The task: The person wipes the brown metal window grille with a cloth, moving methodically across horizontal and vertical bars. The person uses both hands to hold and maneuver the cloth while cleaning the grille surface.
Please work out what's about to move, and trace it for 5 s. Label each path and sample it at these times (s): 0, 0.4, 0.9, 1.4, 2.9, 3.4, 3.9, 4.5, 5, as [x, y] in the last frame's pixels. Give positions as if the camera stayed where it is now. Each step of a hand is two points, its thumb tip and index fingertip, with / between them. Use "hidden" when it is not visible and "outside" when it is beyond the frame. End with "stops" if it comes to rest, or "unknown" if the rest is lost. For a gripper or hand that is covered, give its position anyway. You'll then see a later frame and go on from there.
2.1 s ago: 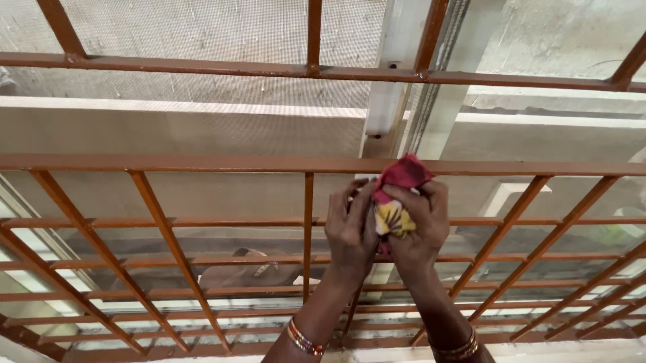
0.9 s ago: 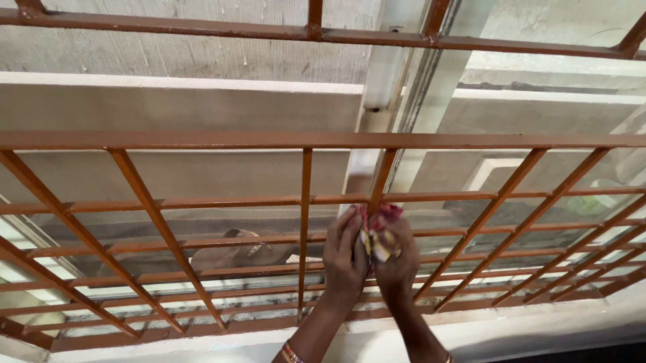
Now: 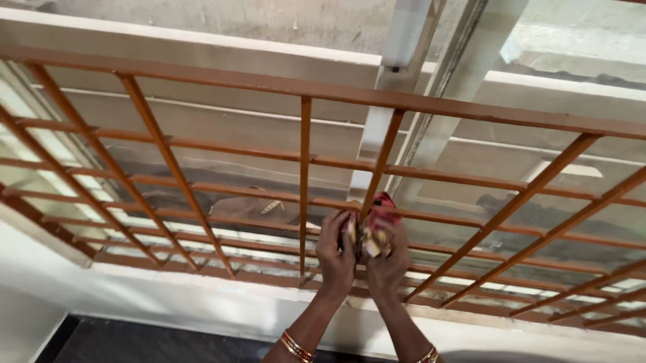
red and yellow patterned cloth: [371, 228] [371, 230] [355, 257] [353, 245] [361, 275] [361, 282] [356, 295] [354, 296] [348, 305]
left hand: [348, 230]/[347, 214] [350, 233]/[353, 215] [343, 258]/[343, 242] [347, 252]/[347, 232] [355, 283]/[358, 269] [355, 282]/[358, 274] [346, 299]/[343, 287] [349, 297]/[349, 290] [341, 322]/[341, 308]
right hand: [361, 239]/[375, 226] [359, 240]/[372, 226] [348, 270]/[353, 255] [358, 260]/[364, 242] [361, 284]/[368, 273] [365, 288]/[369, 282] [358, 301]/[368, 289] [359, 300]/[364, 289] [352, 319]/[353, 304]

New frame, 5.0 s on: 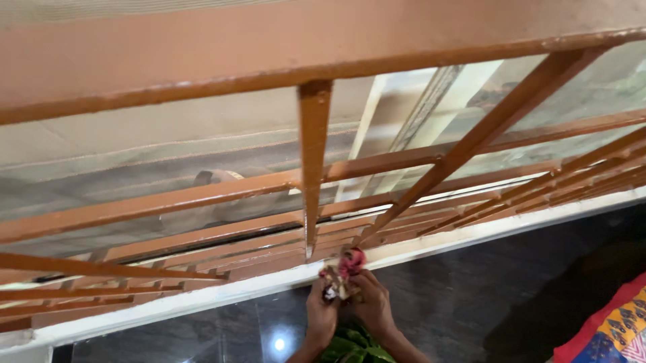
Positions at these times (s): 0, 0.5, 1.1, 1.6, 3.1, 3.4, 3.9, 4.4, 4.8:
red and yellow patterned cloth: [343, 274] [339, 256] [310, 258] [305, 261] [317, 255] [323, 231] [321, 218] [319, 233] [311, 195]
left hand: [341, 292]/[337, 279] [337, 264]/[347, 254] [311, 275]/[305, 257] [308, 274]/[303, 262] [324, 283]/[306, 257] [325, 248]/[321, 227] [328, 241]/[322, 211] [323, 263]/[311, 233] [306, 238]/[296, 212]
right hand: [352, 288]/[349, 272] [344, 279]/[340, 256] [313, 271]/[307, 245] [307, 271]/[296, 250] [330, 274]/[312, 252] [330, 249]/[329, 205] [328, 239]/[320, 205] [330, 249]/[320, 224] [297, 221]/[290, 181]

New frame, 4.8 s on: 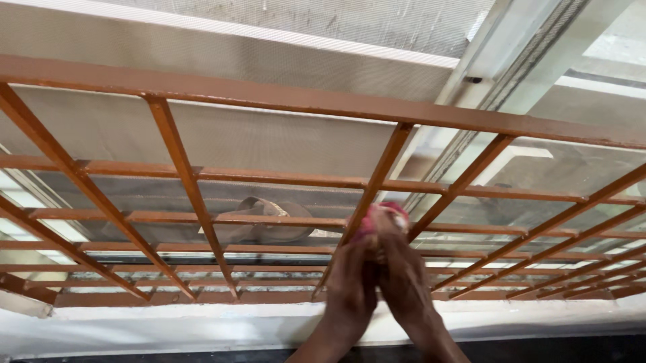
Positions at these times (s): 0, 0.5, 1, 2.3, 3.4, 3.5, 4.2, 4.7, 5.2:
red and yellow patterned cloth: [381, 227] [365, 218] [451, 183] [555, 142] outside outside [476, 161] [499, 184] [445, 212]
left hand: [372, 261]/[370, 238] [358, 256]/[358, 237] [431, 235]/[439, 213] [537, 189]/[559, 156] outside [643, 228]/outside [438, 211]/[453, 185] [513, 209]/[540, 176] [433, 259]/[438, 230]
right hand: [362, 248]/[366, 214] [363, 246]/[363, 219] [442, 221]/[453, 174] [526, 159]/[562, 100] outside [635, 210]/outside [465, 200]/[481, 166] [542, 205]/[557, 172] [444, 242]/[452, 210]

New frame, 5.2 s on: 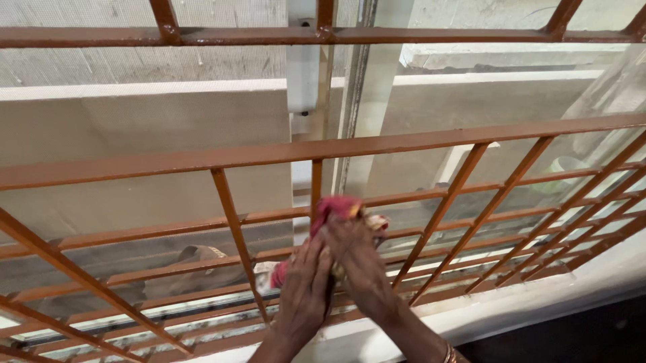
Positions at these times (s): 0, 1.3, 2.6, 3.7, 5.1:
red and yellow patterned cloth: [331, 230] [351, 279] [314, 281] [325, 296] [368, 304]
left hand: [333, 275]/[326, 248] [345, 290]/[342, 264] [320, 312]/[307, 299] [331, 323]/[325, 308] [376, 319]/[378, 307]
right hand: [334, 259]/[328, 228] [374, 275]/[379, 248] [314, 278]/[306, 252] [326, 297]/[319, 268] [372, 294]/[371, 269]

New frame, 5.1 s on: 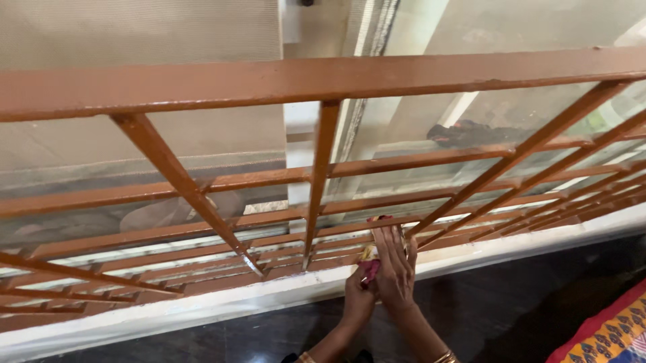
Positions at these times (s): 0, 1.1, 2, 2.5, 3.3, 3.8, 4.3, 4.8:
red and yellow patterned cloth: [371, 262] [326, 271] [340, 280] [370, 274] [375, 259] [381, 258] [391, 248] [393, 246]
left hand: [377, 276]/[380, 264] [336, 283]/[337, 273] [344, 288]/[345, 280] [375, 296]/[378, 289] [375, 259]/[370, 253] [375, 257]/[374, 255] [386, 244]/[384, 239] [386, 245]/[382, 241]
right hand: [376, 254]/[379, 229] [329, 266]/[326, 241] [346, 272]/[343, 250] [381, 275]/[376, 255] [380, 262]/[377, 250] [388, 259]/[384, 250] [394, 249]/[392, 244] [406, 243]/[398, 239]

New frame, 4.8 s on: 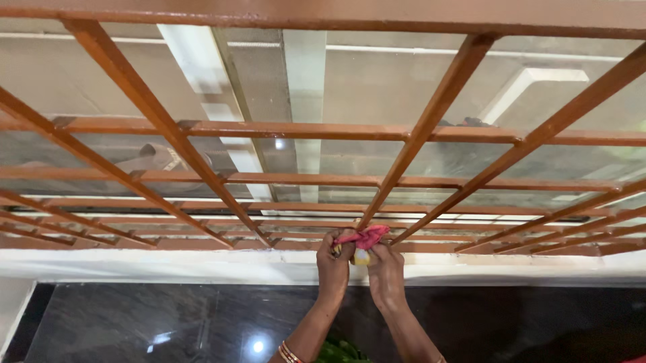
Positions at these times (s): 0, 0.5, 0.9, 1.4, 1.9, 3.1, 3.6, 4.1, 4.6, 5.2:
red and yellow patterned cloth: [360, 242] [356, 252] [348, 252] [346, 239] [353, 245] [381, 216] [367, 221] [376, 169] [389, 157] [376, 177]
left hand: [352, 240]/[350, 235] [351, 241]/[348, 236] [343, 251]/[342, 242] [341, 242]/[340, 223] [342, 241]/[342, 229] [370, 225]/[367, 209] [353, 226]/[354, 212] [361, 192]/[357, 169] [361, 172]/[354, 139] [359, 196]/[356, 173]
right hand: [374, 242]/[368, 236] [365, 242]/[362, 237] [360, 251]/[357, 244] [363, 236]/[367, 226] [365, 239]/[369, 226] [386, 228]/[391, 222] [368, 232]/[380, 220] [394, 190]/[407, 176] [404, 170]/[423, 159] [385, 190]/[402, 179]

